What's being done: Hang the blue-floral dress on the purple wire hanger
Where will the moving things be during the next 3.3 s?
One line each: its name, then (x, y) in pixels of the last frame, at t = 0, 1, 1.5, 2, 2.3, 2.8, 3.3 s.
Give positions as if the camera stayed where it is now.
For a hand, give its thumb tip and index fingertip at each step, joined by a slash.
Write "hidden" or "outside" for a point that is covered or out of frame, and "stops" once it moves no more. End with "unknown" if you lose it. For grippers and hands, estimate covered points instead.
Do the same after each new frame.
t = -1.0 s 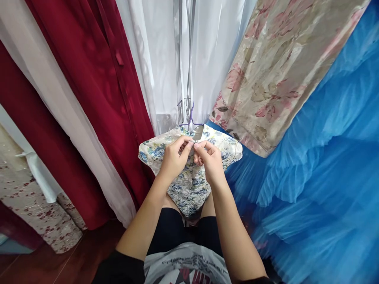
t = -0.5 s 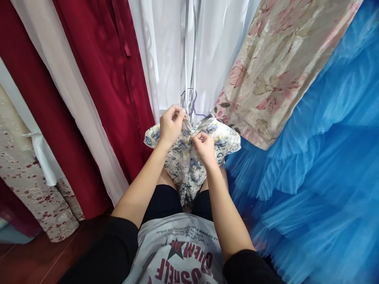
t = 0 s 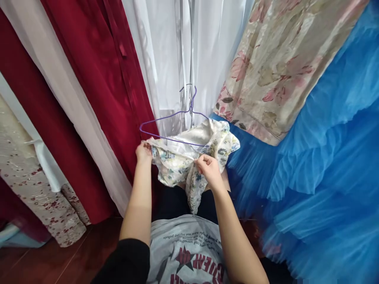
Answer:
blue-floral dress: (192, 164) (209, 204) (233, 187) (206, 164) (199, 158) (193, 151) (197, 158)
left hand: (145, 137)/(145, 142) (209, 175)/(217, 164) (200, 179)/(194, 177) (178, 158)/(174, 158) (159, 151)/(156, 149) (149, 120)/(151, 117) (169, 113)/(167, 123)
right hand: (197, 159)/(202, 167) (213, 183)/(208, 176) (277, 167)/(270, 155) (225, 119)/(227, 120) (226, 117)/(226, 117) (223, 118)/(220, 119) (236, 122)/(229, 133)

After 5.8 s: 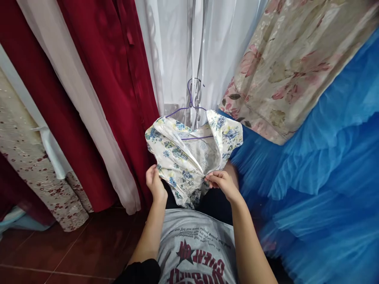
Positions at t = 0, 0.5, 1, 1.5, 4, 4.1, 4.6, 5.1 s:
blue-floral dress: (191, 162) (191, 153) (191, 151) (192, 155) (227, 187) (223, 185) (217, 165) (199, 156)
left hand: (159, 169)/(156, 166) (197, 179)/(194, 179) (197, 184)/(196, 186) (188, 136)/(189, 128) (207, 179)/(211, 176) (198, 178)/(203, 171) (209, 155)/(208, 150) (183, 143)/(178, 139)
right hand: (205, 176)/(206, 182) (194, 177)/(197, 183) (197, 118)/(199, 123) (199, 125)/(197, 129) unknown

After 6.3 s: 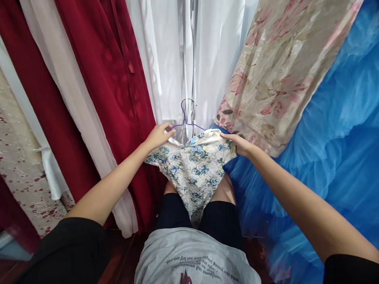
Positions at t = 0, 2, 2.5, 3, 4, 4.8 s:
blue-floral dress: (194, 168) (193, 171) (188, 177) (187, 171) (192, 169) (193, 169)
purple wire hanger: (185, 126) (193, 124) (193, 131) stops
left hand: (176, 131)/(173, 132) (153, 137)/(167, 138) (145, 165)/(155, 156) (165, 175)/(163, 169) (201, 196)/(200, 194) (201, 198)/(199, 186)

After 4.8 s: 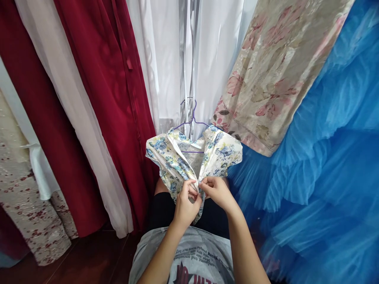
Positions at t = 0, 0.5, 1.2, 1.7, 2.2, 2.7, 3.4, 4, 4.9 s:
blue-floral dress: (191, 166) (192, 163) (191, 161) (191, 164) (191, 163) (202, 166) (207, 171) (194, 196) (195, 188)
left hand: (199, 195)/(197, 182) (200, 193)/(200, 186) (196, 184)/(196, 180) (189, 128)/(190, 131) unknown
right hand: (198, 184)/(203, 190) (204, 170)/(201, 173) (202, 139)/(201, 143) (195, 145)/(199, 152) (192, 160)/(193, 166) (226, 162)/(227, 167) (223, 170)/(222, 168) (193, 181)/(198, 187) (228, 169)/(229, 170)

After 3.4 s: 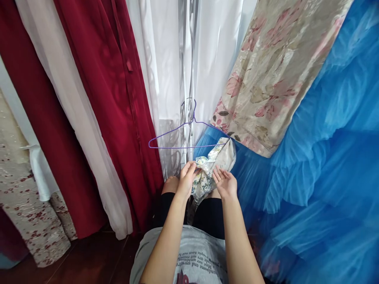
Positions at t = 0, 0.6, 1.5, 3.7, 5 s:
blue-floral dress: (206, 172) (193, 198) (194, 190) (192, 167) (167, 163)
left hand: (198, 164)/(198, 165) (196, 163)/(198, 162) (158, 178)/(154, 175) (141, 145)/(155, 140) unknown
right hand: (223, 172)/(221, 170) (192, 182)/(197, 188) (227, 171)/(229, 172) (233, 138)/(220, 139) (181, 219)/(170, 207)

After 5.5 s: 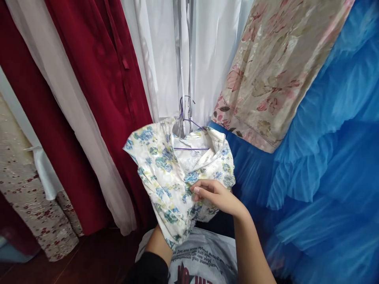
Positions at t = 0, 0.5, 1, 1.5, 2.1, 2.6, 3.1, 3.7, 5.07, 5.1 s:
blue-floral dress: (176, 175) (177, 164) (184, 164) (182, 160) (182, 160) (185, 159) (187, 161) (184, 167) (182, 204) (181, 203)
right hand: (194, 189)/(191, 194) (179, 178)/(185, 184) (196, 173)/(195, 182) (190, 180)/(189, 187) (189, 180)/(192, 188) (187, 183)/(190, 186) (195, 185)/(199, 189) (180, 132)/(181, 140) (178, 186)/(185, 189) (178, 186)/(187, 186)

